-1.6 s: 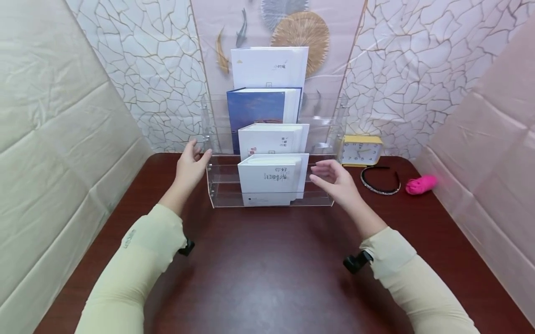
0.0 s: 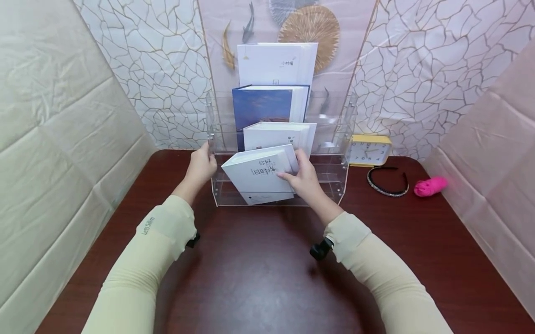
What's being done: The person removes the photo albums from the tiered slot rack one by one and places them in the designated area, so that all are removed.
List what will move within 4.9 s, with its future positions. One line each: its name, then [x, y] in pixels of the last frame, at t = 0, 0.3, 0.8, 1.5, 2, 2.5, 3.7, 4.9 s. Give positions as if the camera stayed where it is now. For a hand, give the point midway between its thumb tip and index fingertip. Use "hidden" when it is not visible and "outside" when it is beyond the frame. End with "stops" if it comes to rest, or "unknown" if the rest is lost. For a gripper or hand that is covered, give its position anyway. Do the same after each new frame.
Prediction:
white photo album with black calligraphy: [261, 176] [262, 177] [272, 166] [341, 140] [376, 187] [401, 220] [391, 217] [401, 217]
white photo album with yellow sofa drawing: [278, 138] [278, 138] [278, 138] [278, 138] [278, 138] [278, 138] [278, 138] [277, 154]
right hand: [288, 166] [289, 167] [303, 156] [374, 144] unknown

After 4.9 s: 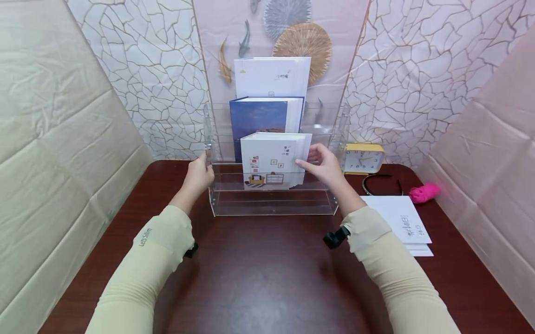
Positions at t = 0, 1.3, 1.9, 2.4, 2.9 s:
white photo album with yellow sofa drawing: [273, 162] [258, 158] [266, 148] [276, 141] [285, 141]
right hand: [305, 157] [285, 147] [294, 138] [305, 131] [312, 133]

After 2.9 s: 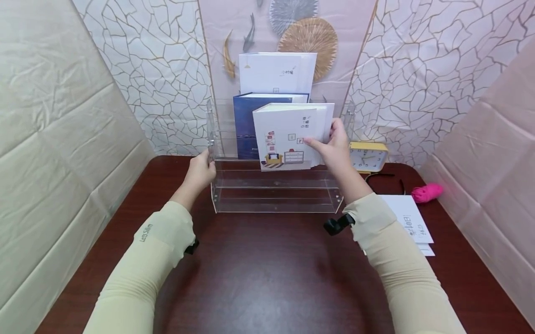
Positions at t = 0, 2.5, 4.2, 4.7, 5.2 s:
white photo album with yellow sofa drawing: [290, 138] hidden hidden [445, 283] [445, 283]

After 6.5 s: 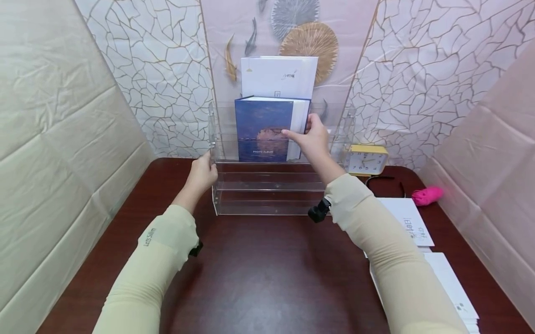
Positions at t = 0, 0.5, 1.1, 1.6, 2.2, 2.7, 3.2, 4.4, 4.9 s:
blue photo album with seascape cover: [271, 130] [262, 126] [257, 120] [272, 109] [286, 103] [295, 100] [305, 98] [350, 134] [340, 174]
right hand: [298, 128] [290, 119] [285, 109] [302, 99] [317, 91] [325, 89] [337, 89] [382, 130] [373, 166]

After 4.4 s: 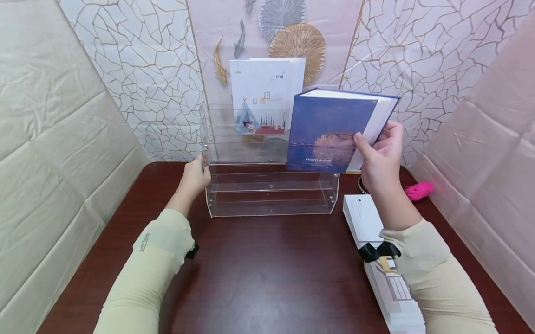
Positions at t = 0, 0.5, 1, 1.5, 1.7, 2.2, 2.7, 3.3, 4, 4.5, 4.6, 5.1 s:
blue photo album with seascape cover: [338, 133] [330, 172] [321, 205] [317, 235] [316, 246] [319, 254] [317, 258] stops
right hand: [368, 128] [362, 163] [350, 193] [345, 219] [346, 227] [344, 237] [340, 242] [344, 244] [346, 243] [341, 226] [340, 219] [338, 175]

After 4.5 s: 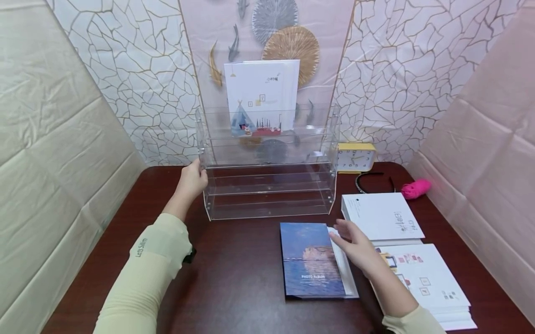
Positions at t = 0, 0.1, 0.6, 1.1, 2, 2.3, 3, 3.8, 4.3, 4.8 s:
white photo album with teepee drawing: [262, 98] [262, 98] [262, 98] [262, 98] [263, 99] [264, 99] [262, 98] [242, 87] [240, 76] [244, 62]
right hand: [338, 225] [338, 219] [334, 174] [319, 125] [297, 83] [291, 89] [286, 88] [268, 78] [264, 66] [269, 53]

